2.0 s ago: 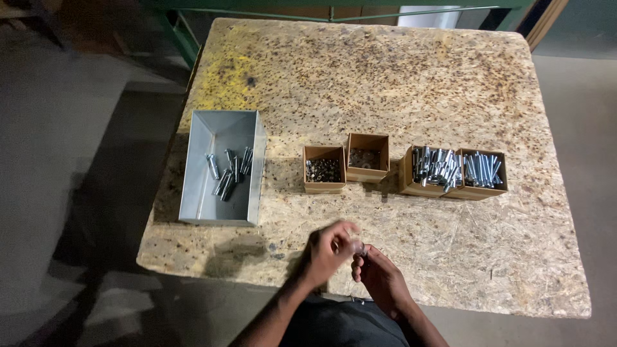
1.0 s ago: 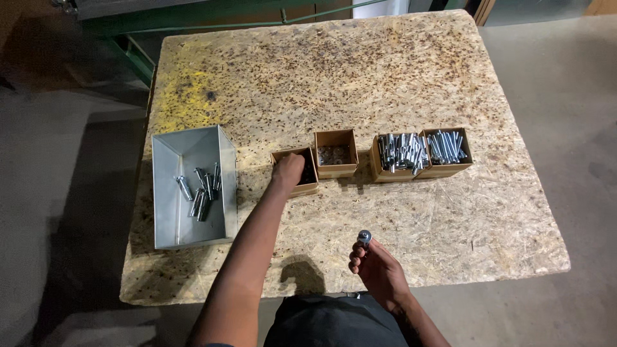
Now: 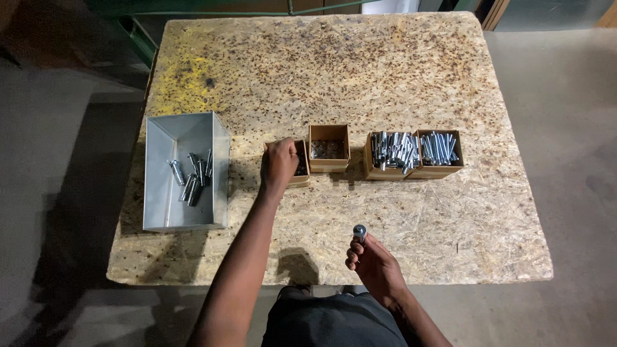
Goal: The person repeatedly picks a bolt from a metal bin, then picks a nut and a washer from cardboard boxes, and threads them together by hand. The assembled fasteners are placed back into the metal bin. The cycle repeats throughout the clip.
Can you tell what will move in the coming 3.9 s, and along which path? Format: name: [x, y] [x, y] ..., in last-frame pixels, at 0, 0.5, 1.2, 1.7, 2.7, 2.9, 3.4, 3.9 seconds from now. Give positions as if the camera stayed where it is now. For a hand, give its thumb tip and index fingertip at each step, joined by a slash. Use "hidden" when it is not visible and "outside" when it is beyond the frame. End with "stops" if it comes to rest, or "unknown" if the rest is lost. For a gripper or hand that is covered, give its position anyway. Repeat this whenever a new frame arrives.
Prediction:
steel anchor bolt with sleeve and washer: [359, 235] [359, 228] [364, 222] [366, 222] [362, 219] [361, 219] [349, 225] [323, 227]
left hand: [289, 152]/[295, 153] [355, 228]/[350, 222] [357, 221]/[361, 211] [360, 221]/[369, 213] [356, 213]/[368, 209] [355, 216]/[360, 211] [346, 218]/[341, 220] [323, 232]/[318, 220]
right hand: [364, 237]/[361, 241] [367, 232]/[356, 232] [372, 225]/[361, 223] [373, 225]/[359, 220] [370, 224]/[356, 217] [369, 224]/[358, 222] [356, 225]/[347, 228] [333, 228]/[325, 229]

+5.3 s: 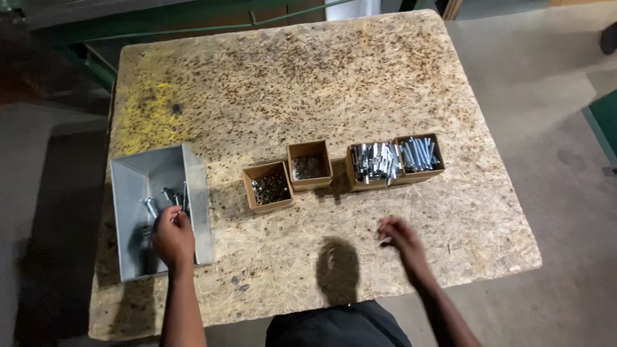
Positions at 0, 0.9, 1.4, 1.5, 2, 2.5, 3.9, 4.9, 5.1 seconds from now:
steel bolt: hidden [432, 164] [434, 174] [427, 186] [422, 212] [409, 222] [369, 226] [389, 232] [382, 228]
shiny metal sleeve: hidden hidden [388, 177] [388, 177] [391, 186] [385, 198] hidden hidden hidden
left hand: [180, 217]/[181, 209] [329, 210]/[330, 204] [390, 190]/[382, 194] [387, 183]/[385, 189] [393, 195]/[397, 188] [395, 208]/[397, 202] [364, 224]/[361, 225] [311, 159]/[309, 160] [315, 156]/[310, 159]
right hand: [384, 228]/[381, 227] [425, 167]/[430, 169] [436, 185]/[436, 186] [436, 199]/[436, 199] [430, 229]/[426, 221] [419, 234]/[417, 229] [379, 231]/[374, 232] [402, 233]/[400, 244] [399, 233]/[393, 239]

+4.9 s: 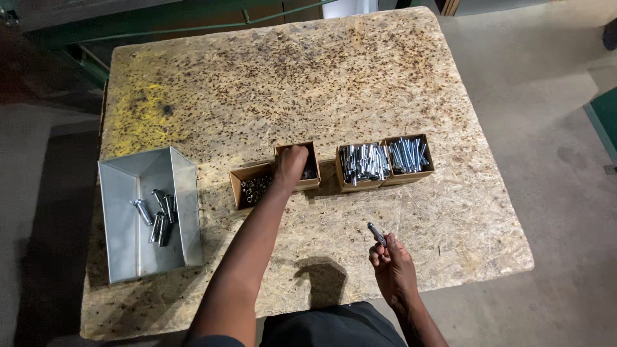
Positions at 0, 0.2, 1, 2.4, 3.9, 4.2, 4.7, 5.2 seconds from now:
steel bolt: [377, 234] [370, 230] [348, 226] [348, 231] [349, 232] [349, 230] [340, 237] [344, 242]
left hand: [302, 160]/[299, 161] [306, 156]/[301, 160] [332, 225]/[333, 217] [269, 195]/[265, 196] [262, 178]/[265, 183] [259, 179]/[266, 184] [326, 233]/[325, 227] [334, 244]/[337, 237]
right hand: [391, 235]/[388, 246] [386, 235]/[381, 241] [362, 234]/[356, 233] [359, 233]/[357, 244] [359, 234]/[360, 241] [359, 234]/[358, 240] [353, 238]/[348, 241] [356, 239]/[350, 240]

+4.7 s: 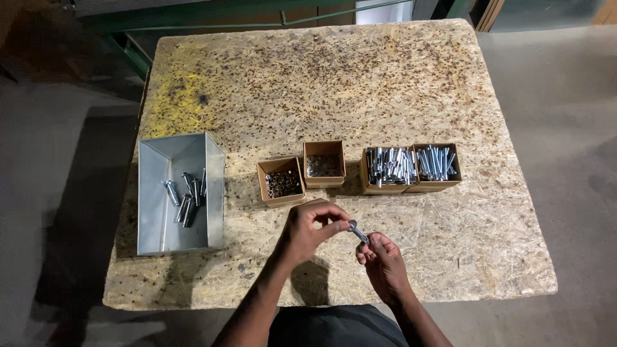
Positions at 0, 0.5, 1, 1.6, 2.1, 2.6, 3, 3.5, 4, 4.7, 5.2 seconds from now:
steel bolt: [360, 233] [364, 240] [362, 243] [359, 245] [356, 243] [354, 246] [347, 245] [331, 244] [268, 225] [190, 204] [194, 207]
left hand: [348, 226]/[347, 221] [356, 238]/[358, 231] [345, 232]/[357, 229] [347, 238]/[358, 225] [349, 238]/[347, 233] [345, 242]/[348, 234] [339, 237]/[341, 235] [322, 235]/[324, 233] [272, 225]/[274, 219] [188, 213]/[191, 200] [207, 202]/[205, 191]
right hand: [372, 237]/[366, 239] [375, 238]/[368, 239] [374, 241]/[369, 245] [370, 243]/[367, 249] [368, 242]/[366, 251] [365, 242]/[362, 253] [359, 242]/[359, 252] [343, 241]/[344, 252] [314, 247]/[303, 245] [337, 250]/[329, 251] [417, 205]/[416, 201]

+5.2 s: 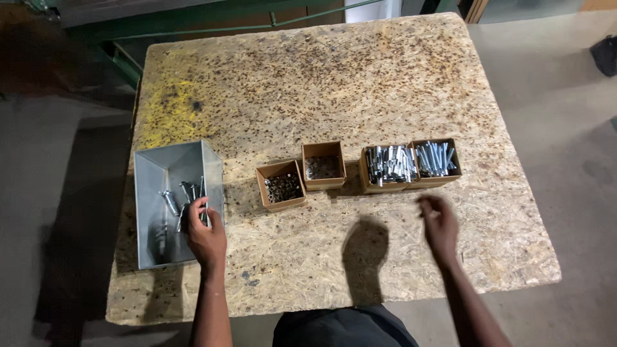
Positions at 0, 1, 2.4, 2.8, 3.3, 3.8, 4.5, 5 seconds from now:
steel bolt: [195, 217] [204, 226] stops
steel bolt: hidden [448, 163] [410, 208] [404, 212] [397, 214] [389, 224] [390, 227] [385, 229]
left hand: [209, 211]/[206, 200] [348, 213]/[347, 195] [405, 197]/[402, 175] [397, 200]/[393, 176] [401, 219]/[398, 188] [333, 160]/[333, 160] [326, 160]/[329, 166] [325, 164]/[326, 160]
right hand: [420, 201]/[419, 198] [445, 168]/[449, 166] [425, 226]/[422, 219] [418, 225]/[418, 218] [406, 224]/[401, 220] [396, 237]/[390, 234] [399, 241]/[395, 234] [395, 242]/[389, 236]

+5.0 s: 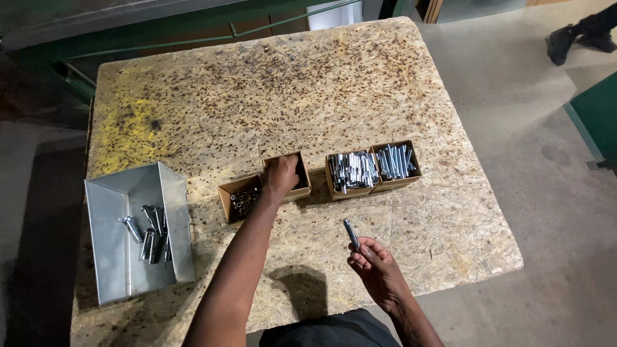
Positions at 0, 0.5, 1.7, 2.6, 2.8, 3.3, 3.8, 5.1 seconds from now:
steel bolt: [352, 235] [344, 232] [335, 234] [344, 239] [342, 239] [337, 245] [337, 245] [330, 248]
left hand: [293, 173]/[293, 169] [297, 166]/[295, 166] [299, 231]/[302, 213] [255, 196]/[260, 196] [262, 194]/[260, 191] [318, 244]/[320, 236] [325, 245]/[325, 237] [313, 246]/[322, 239]
right hand: [361, 248]/[357, 242] [354, 246]/[349, 240] [343, 244]/[338, 237] [349, 248]/[346, 241] [348, 248]/[346, 242] [348, 251]/[343, 244] [350, 249]/[346, 240] [343, 252]/[331, 244]

